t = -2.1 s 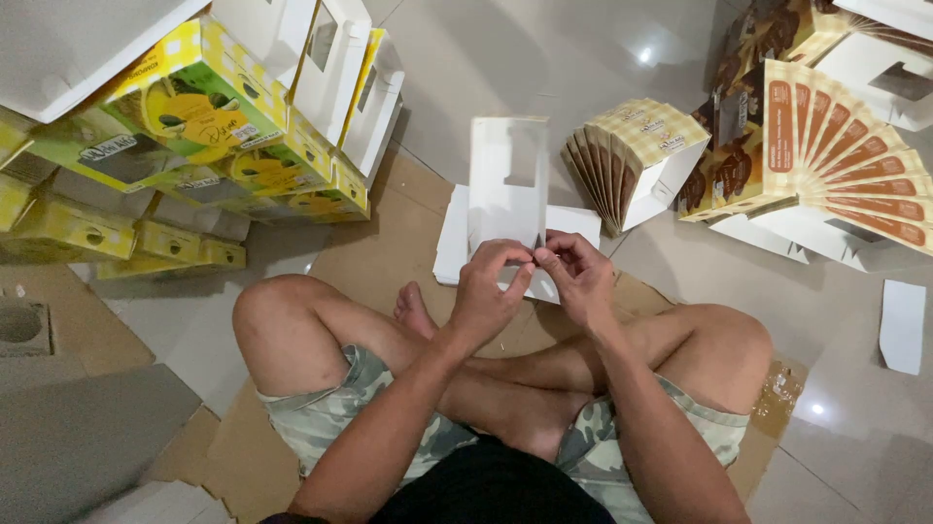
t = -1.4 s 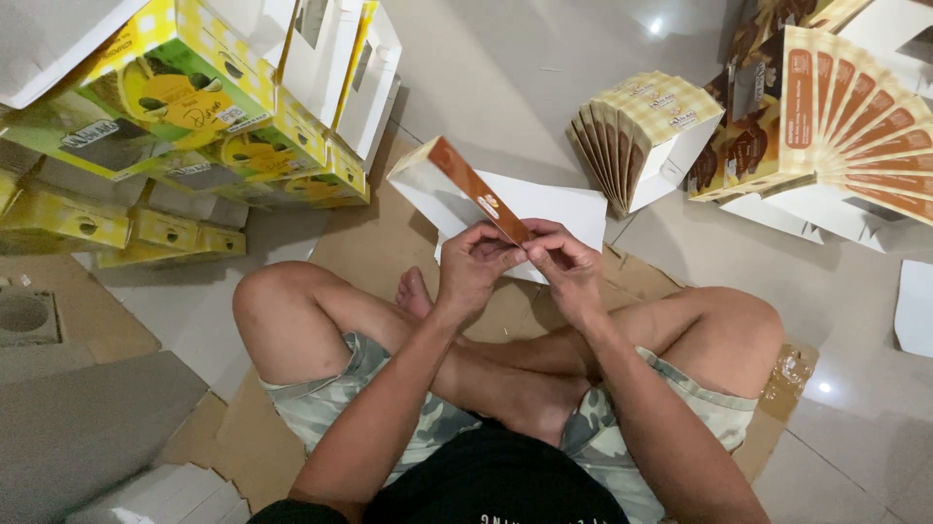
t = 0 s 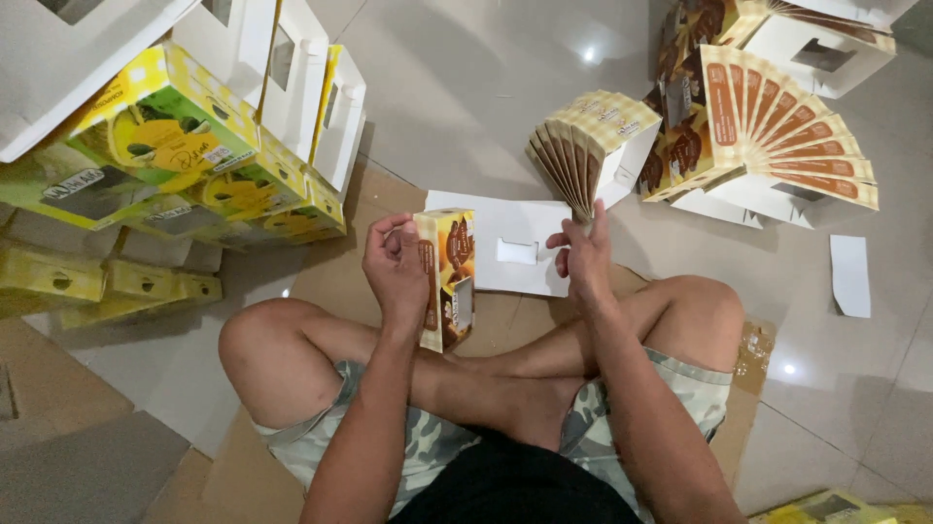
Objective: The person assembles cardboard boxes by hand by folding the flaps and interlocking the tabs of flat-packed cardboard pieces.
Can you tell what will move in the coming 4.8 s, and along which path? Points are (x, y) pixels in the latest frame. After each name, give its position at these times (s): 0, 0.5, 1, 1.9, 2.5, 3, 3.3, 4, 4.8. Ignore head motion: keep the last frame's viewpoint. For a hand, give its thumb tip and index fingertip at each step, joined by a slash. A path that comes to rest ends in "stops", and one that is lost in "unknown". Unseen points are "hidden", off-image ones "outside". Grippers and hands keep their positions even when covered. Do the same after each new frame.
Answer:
brown and yellow windowed cardboard box: (448, 279) (437, 273) (428, 270) (442, 273) (446, 247) (444, 247) (440, 240) (480, 224) (470, 254)
left hand: (408, 227)/(409, 218) (387, 223)/(377, 212) (374, 226)/(365, 217) (388, 231)/(383, 220) (398, 223)/(385, 206) (394, 220)/(383, 209) (389, 215)/(379, 207) (456, 208)/(457, 198) (488, 249)/(482, 239)
right hand: (570, 221)/(599, 197) (532, 243)/(554, 228) (518, 251)/(536, 233) (572, 207)/(587, 194) (531, 244)/(533, 217) (500, 256)/(504, 257) (573, 223)/(570, 222) (523, 240)/(526, 223) (515, 264)/(506, 254)

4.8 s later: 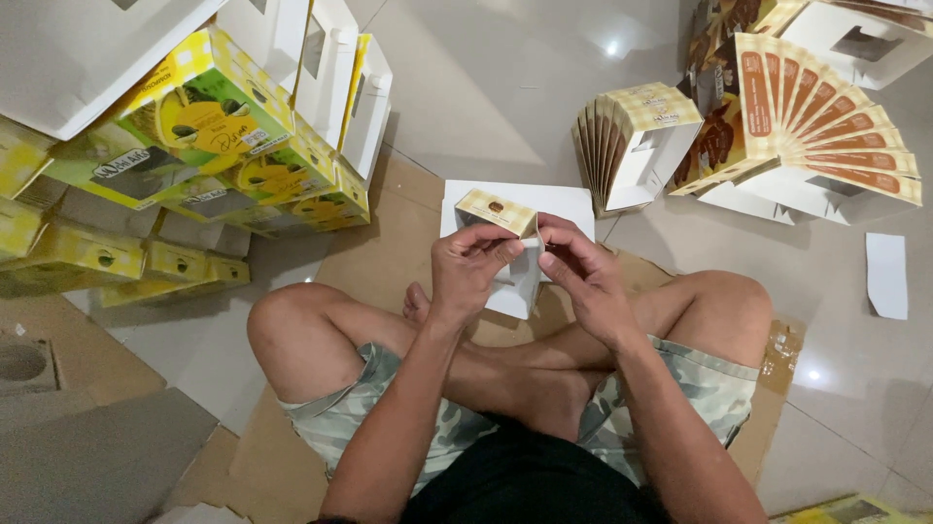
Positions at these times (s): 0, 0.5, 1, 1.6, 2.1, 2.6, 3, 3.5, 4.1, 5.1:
brown and yellow windowed cardboard box: (500, 247) (504, 259) (497, 288) (506, 218) (681, 281) (675, 169) (681, 161) stops
brown and yellow windowed cardboard box: (528, 201) (528, 201) (528, 201) (528, 201) (528, 201) (528, 201) (528, 201) (528, 201) (523, 224) (510, 238)
small fan of nested brown and yellow boxes: (634, 146) (634, 146) (634, 146) (634, 146) (634, 146) (653, 133) (655, 128) (657, 144) (639, 148) (639, 148)
left hand: (519, 243)/(512, 233) (533, 250)/(524, 234) (483, 226)/(476, 215) (502, 250)/(493, 212) (616, 250)/(632, 240) (643, 106)/(654, 100) (648, 104)/(658, 98) (654, 111)/(658, 100) (486, 255)/(437, 220) (462, 220)/(468, 204)
right hand: (546, 258)/(536, 248) (532, 266)/(534, 248) (488, 257)/(485, 233) (516, 299)/(517, 290) (587, 290)/(593, 280) (623, 204)/(635, 187) (625, 212)/(637, 201) (621, 217)/(632, 183) (582, 244)/(605, 246) (548, 222)/(538, 195)

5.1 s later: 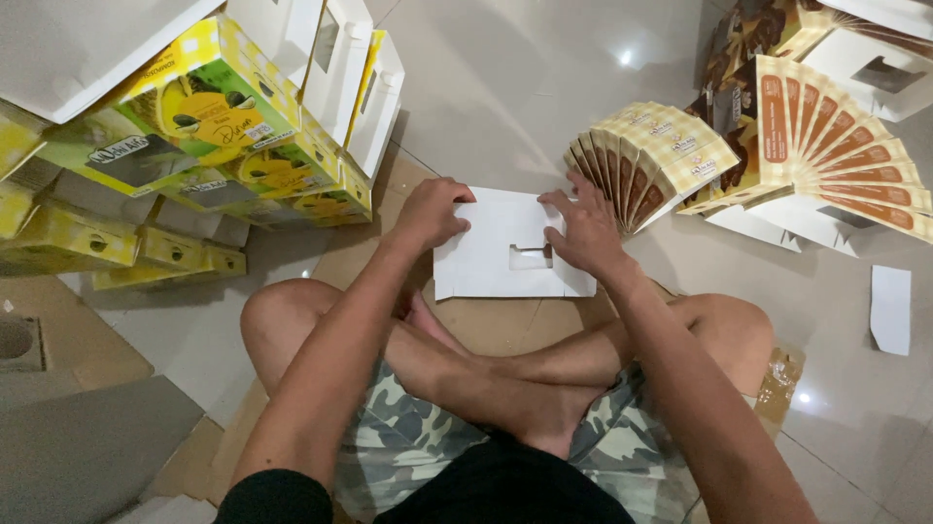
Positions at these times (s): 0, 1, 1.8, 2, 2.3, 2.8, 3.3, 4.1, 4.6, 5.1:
brown and yellow windowed cardboard box: (512, 245) (515, 262) (500, 216) (501, 166) (552, 146) (503, 182) (493, 156) (471, 180) (469, 265) (452, 249)
left hand: (464, 223)/(471, 206) (488, 263)/(501, 238) (457, 246)/(441, 198) (487, 229)/(509, 222) (491, 223)/(514, 203) (484, 231)/(473, 219) (531, 245)/(526, 238) (504, 233)/(497, 220) (544, 292)/(544, 283) (490, 233)/(489, 233)
right hand: (551, 230)/(543, 202) (547, 273)/(536, 219) (543, 261)/(548, 260) (526, 229)/(533, 234) (544, 214)/(554, 228) (498, 249)/(521, 242) (533, 226)/(535, 232) (506, 256)/(517, 226) (538, 246)/(551, 202) (570, 289)/(563, 271)

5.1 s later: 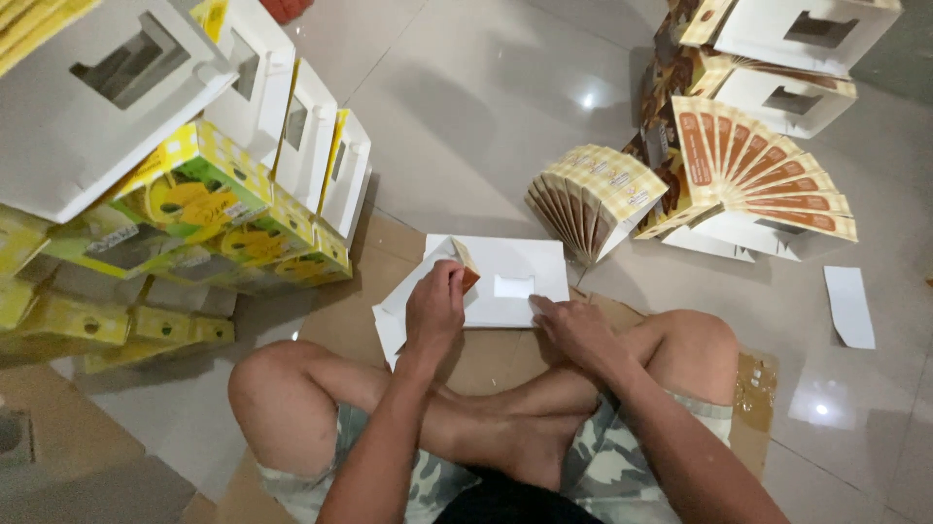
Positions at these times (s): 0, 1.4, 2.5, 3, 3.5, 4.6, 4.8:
brown and yellow windowed cardboard box: (423, 291) (467, 281) (504, 265) (428, 270) (514, 217) (445, 247) (436, 251)
left hand: (458, 272)/(458, 273) (487, 285)/(477, 280) (506, 330)/(473, 252) (399, 307)/(477, 266) (468, 279)/(479, 265) (492, 304)/(483, 291) (497, 311)/(488, 296)
right hand: (539, 317)/(531, 301) (506, 285)/(504, 284) (538, 240)/(540, 249) (475, 318)/(448, 357) (506, 274)/(512, 318) (500, 288)/(501, 295) (493, 308)/(498, 306)

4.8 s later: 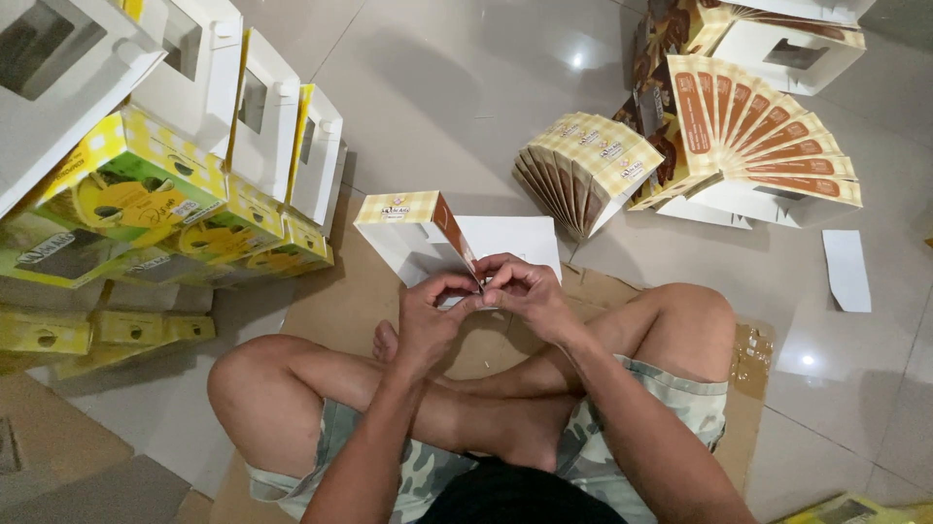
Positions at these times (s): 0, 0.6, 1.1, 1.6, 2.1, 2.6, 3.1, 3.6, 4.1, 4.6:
brown and yellow windowed cardboard box: (420, 240) (433, 259) (471, 301) (466, 301) (450, 320) (534, 292) (708, 239) (657, 183) (633, 183) (638, 176)
brown and yellow windowed cardboard box: (503, 243) (503, 243) (503, 243) (503, 243) (503, 243) (503, 243) (503, 243) (503, 243) (503, 243) (484, 266)
left hand: (487, 300)/(477, 284) (492, 302)/(492, 290) (473, 288)/(467, 281) (483, 292)/(474, 283) (452, 288)/(461, 288) (422, 277)/(484, 264) (595, 163)/(584, 132) (601, 159)/(591, 130) (557, 165)/(525, 118) (460, 293)/(415, 249)
right hand: (482, 298)/(488, 295) (491, 275)/(499, 232) (497, 279)/(493, 283) (485, 290)/(483, 284) (475, 317)/(461, 278) (478, 337)/(478, 317) (637, 259)/(621, 244) (582, 234)/(584, 206) (590, 231)/(593, 212) (543, 276)/(565, 278)

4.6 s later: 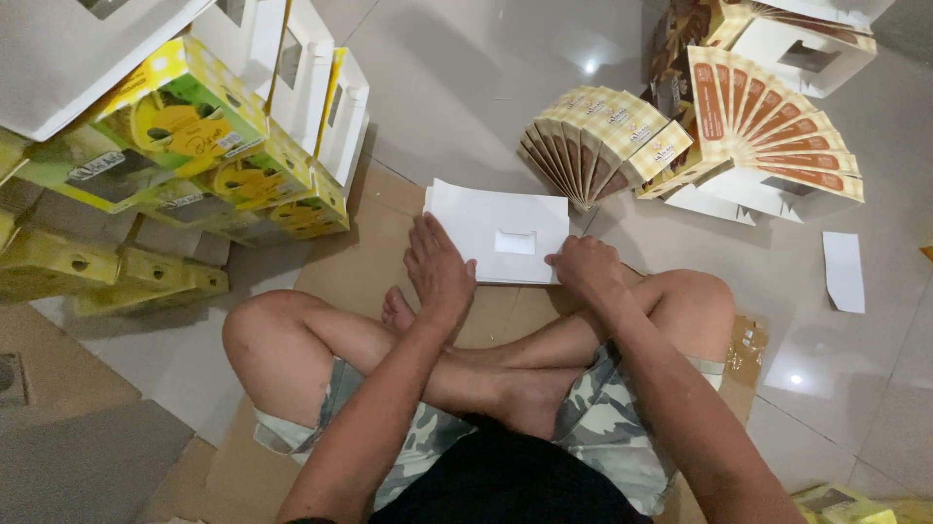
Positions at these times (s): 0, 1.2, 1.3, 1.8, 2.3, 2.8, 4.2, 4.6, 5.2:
brown and yellow windowed cardboard box: (499, 233) (485, 242) (485, 239) (491, 248) (487, 252) (495, 172) (431, 182) (447, 170) (433, 178)
left hand: (470, 264)/(429, 218) (451, 257)/(459, 248) (451, 271)/(459, 254) (458, 263)/(453, 265) (513, 282)/(516, 247) (452, 243)/(460, 231) (494, 257)/(483, 244) (497, 260)/(488, 245) (493, 256)/(480, 245)
right hand: (552, 254)/(572, 257) (510, 250)/(508, 240) (508, 265)/(510, 245) (522, 264)/(520, 245) (541, 246)/(528, 225) (512, 230)/(516, 229) (500, 235)/(495, 247) (500, 236)/(498, 250) (492, 244)/(491, 251)

